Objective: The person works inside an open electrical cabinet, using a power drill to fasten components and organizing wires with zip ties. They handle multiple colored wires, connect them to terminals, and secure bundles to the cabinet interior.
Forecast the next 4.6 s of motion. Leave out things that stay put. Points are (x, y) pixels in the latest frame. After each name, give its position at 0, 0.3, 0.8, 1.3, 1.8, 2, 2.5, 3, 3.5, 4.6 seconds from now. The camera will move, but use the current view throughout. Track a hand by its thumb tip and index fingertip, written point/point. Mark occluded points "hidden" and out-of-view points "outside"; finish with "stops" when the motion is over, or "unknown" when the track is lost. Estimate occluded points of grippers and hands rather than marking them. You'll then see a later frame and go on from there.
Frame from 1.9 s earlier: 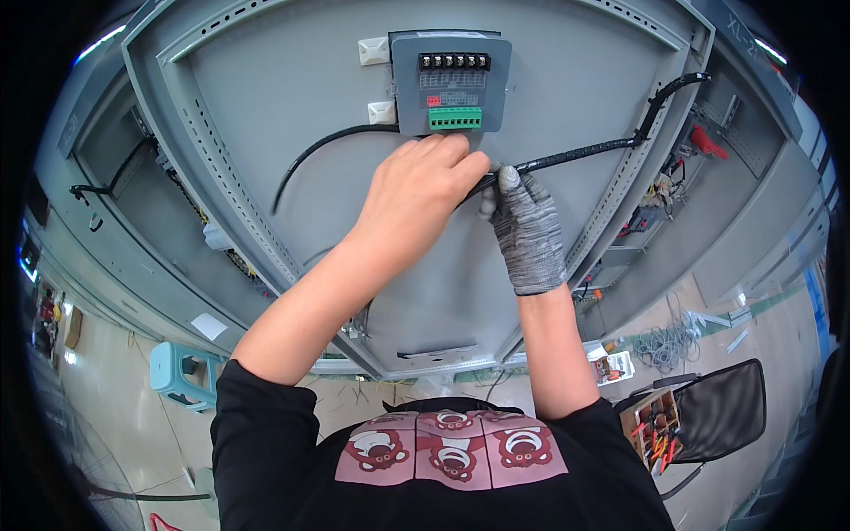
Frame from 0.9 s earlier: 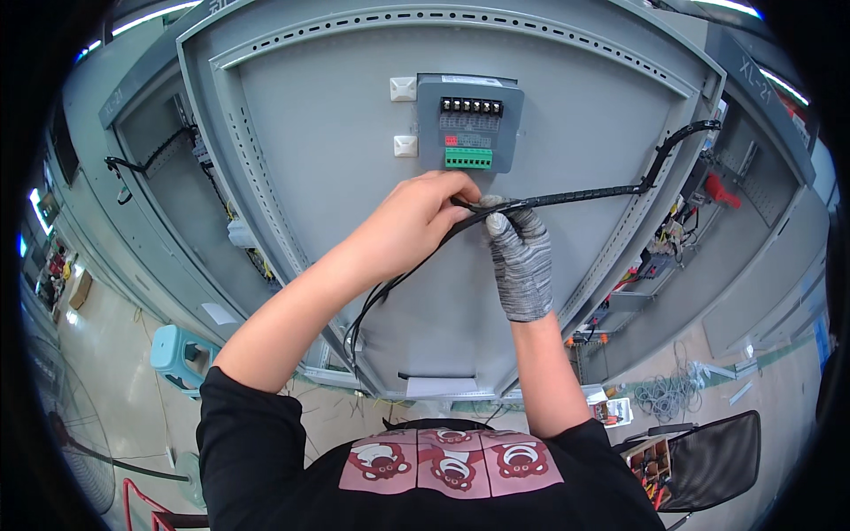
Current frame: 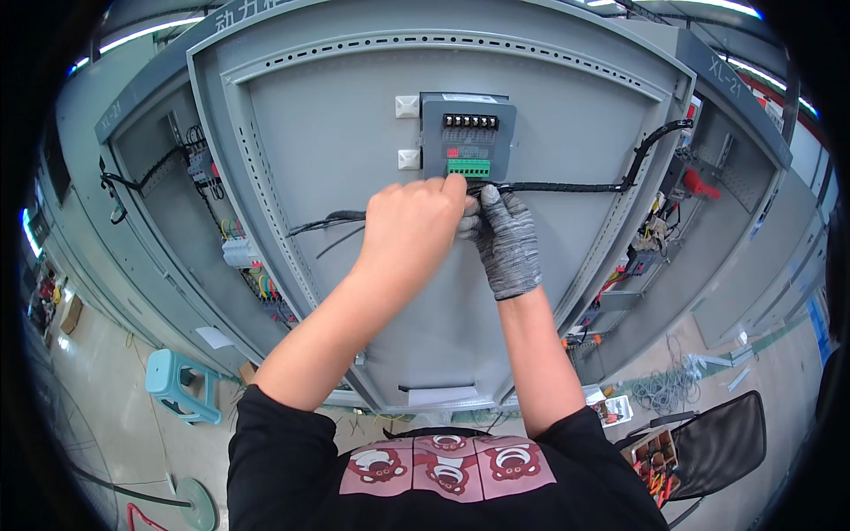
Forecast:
black spiral-wrapped wire harness: (497, 189) (489, 196) (487, 210) (495, 218) stops
left hand: (467, 204)/(446, 206) (479, 303)/(472, 293) (457, 250)/(466, 222) (401, 293)/(400, 276) (400, 261)/(380, 253) (411, 272)/(391, 263) (387, 261)/(392, 255) (420, 270)/(413, 244) (414, 264)/(403, 256) (392, 246)/(406, 241)
right hand: (486, 189)/(471, 192) (483, 199)/(472, 197) (486, 216)/(478, 219) (492, 222)/(484, 225) (499, 229)/(487, 231) (500, 230)/(485, 228) stops

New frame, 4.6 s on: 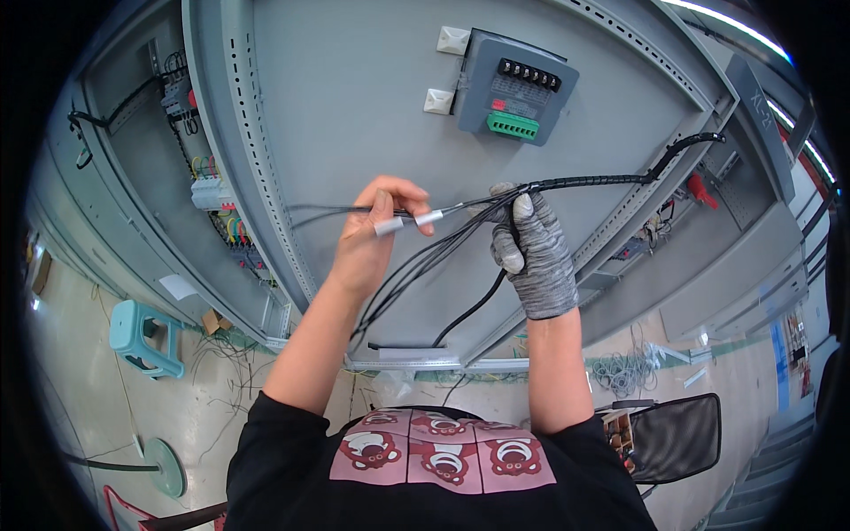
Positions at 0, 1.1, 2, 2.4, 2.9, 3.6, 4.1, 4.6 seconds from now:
black spiral-wrapped wire harness: (521, 190) (514, 177) (539, 209) (518, 179) (524, 160) (516, 169) (501, 207) hidden
left hand: (403, 200)/(417, 195) (466, 261)/(457, 256) (488, 222)/(505, 199) (468, 189)/(482, 174) (460, 165)/(495, 148) (480, 180)/(490, 160) (467, 219)/(492, 187) (592, 430)/(616, 427)
right hand: (523, 197)/(496, 194) (516, 184)/(487, 189) (506, 226)/(487, 220) (486, 191)/(474, 187) (492, 169)/(483, 166) (488, 176)/(481, 167) (529, 384)/(532, 372) unknown

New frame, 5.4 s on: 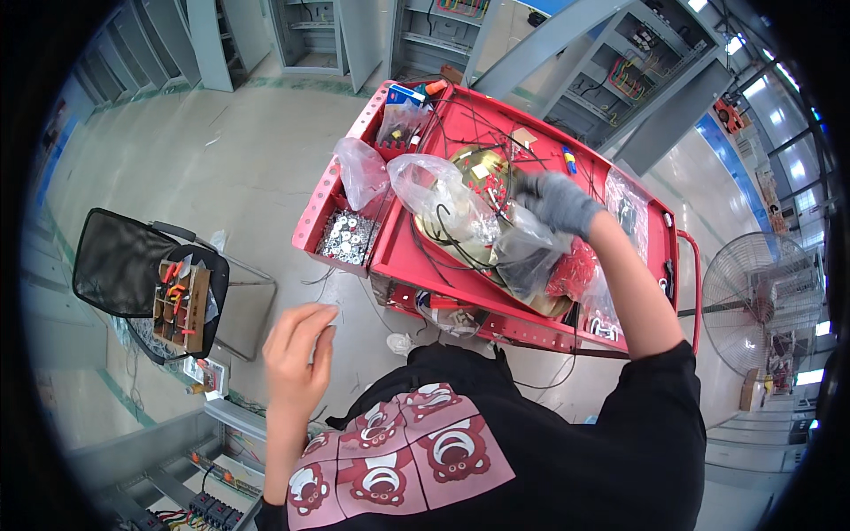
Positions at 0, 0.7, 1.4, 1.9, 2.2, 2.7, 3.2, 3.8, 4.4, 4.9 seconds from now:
black wire with white sleeves: hidden hidden (522, 43) (439, 70) (290, 160) (173, 318) (172, 333) (193, 375) (144, 357) (141, 424)
black wire with white sleeves: hidden hidden (544, 115) (428, 188) (322, 184) (240, 372) (240, 376) (163, 324) (171, 341) (257, 413)
left hand: (325, 330)/(329, 314) (335, 333)/(336, 319) (525, 30)/(509, 37) (425, 68)/(397, 69) (265, 173)/(282, 175) (121, 286)/(135, 248) (124, 310)/(132, 276) (135, 317)/(157, 302) (130, 339)/(148, 325) (72, 427)/(79, 413)
right hand: (522, 203)/(514, 193) (488, 142)/(483, 134) (554, 37)/(549, 18) (473, 61)/(464, 42) (338, 124)/(306, 100) (171, 306)/(167, 295) (168, 316)/(168, 310) (170, 319)/(163, 294) (156, 335)/(152, 320) (179, 371)/(171, 360)

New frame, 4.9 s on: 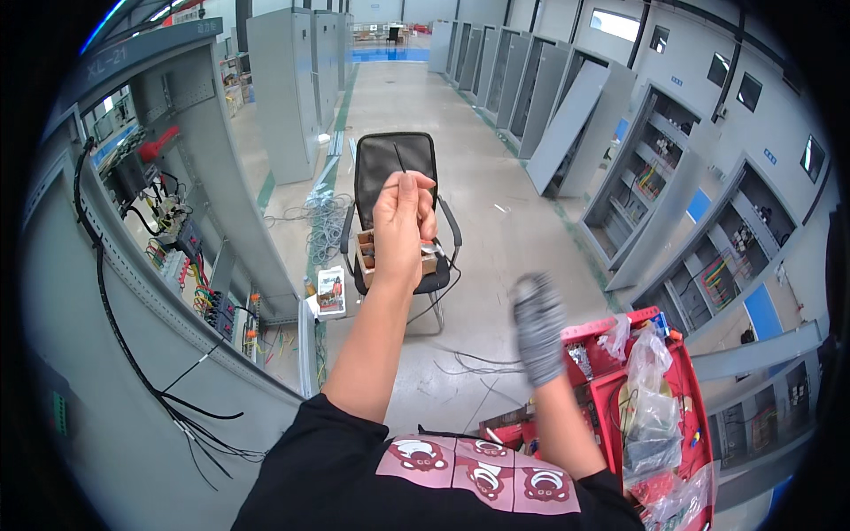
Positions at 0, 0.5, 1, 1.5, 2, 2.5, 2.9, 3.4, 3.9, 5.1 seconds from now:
black wire with white sleeves: (450, 263) (339, 232) (476, 356) (498, 370) (388, 381) (292, 416) (204, 457) (186, 525) (197, 490) hidden
black wire with white sleeves: (511, 358) (651, 365) (682, 392) hidden hidden hidden hidden hidden hidden hidden
left hand: (403, 173)/(421, 187) (379, 223)/(394, 227) (482, 290)/(490, 296) (499, 350)/(502, 343) (394, 360)/(388, 339) (291, 399)/(292, 399) (207, 448)/(205, 444) (170, 496)/(169, 497) (186, 463)/(186, 465) unknown
right hand: (516, 292)/(517, 283) (717, 327)/(712, 330) (699, 404)/(693, 408) (491, 356)/(490, 337) (493, 265)/(491, 255) (336, 329)/(336, 323) (205, 354)/(203, 352) (158, 372)/(164, 375) (187, 341)/(185, 347) (132, 444)/(138, 446)

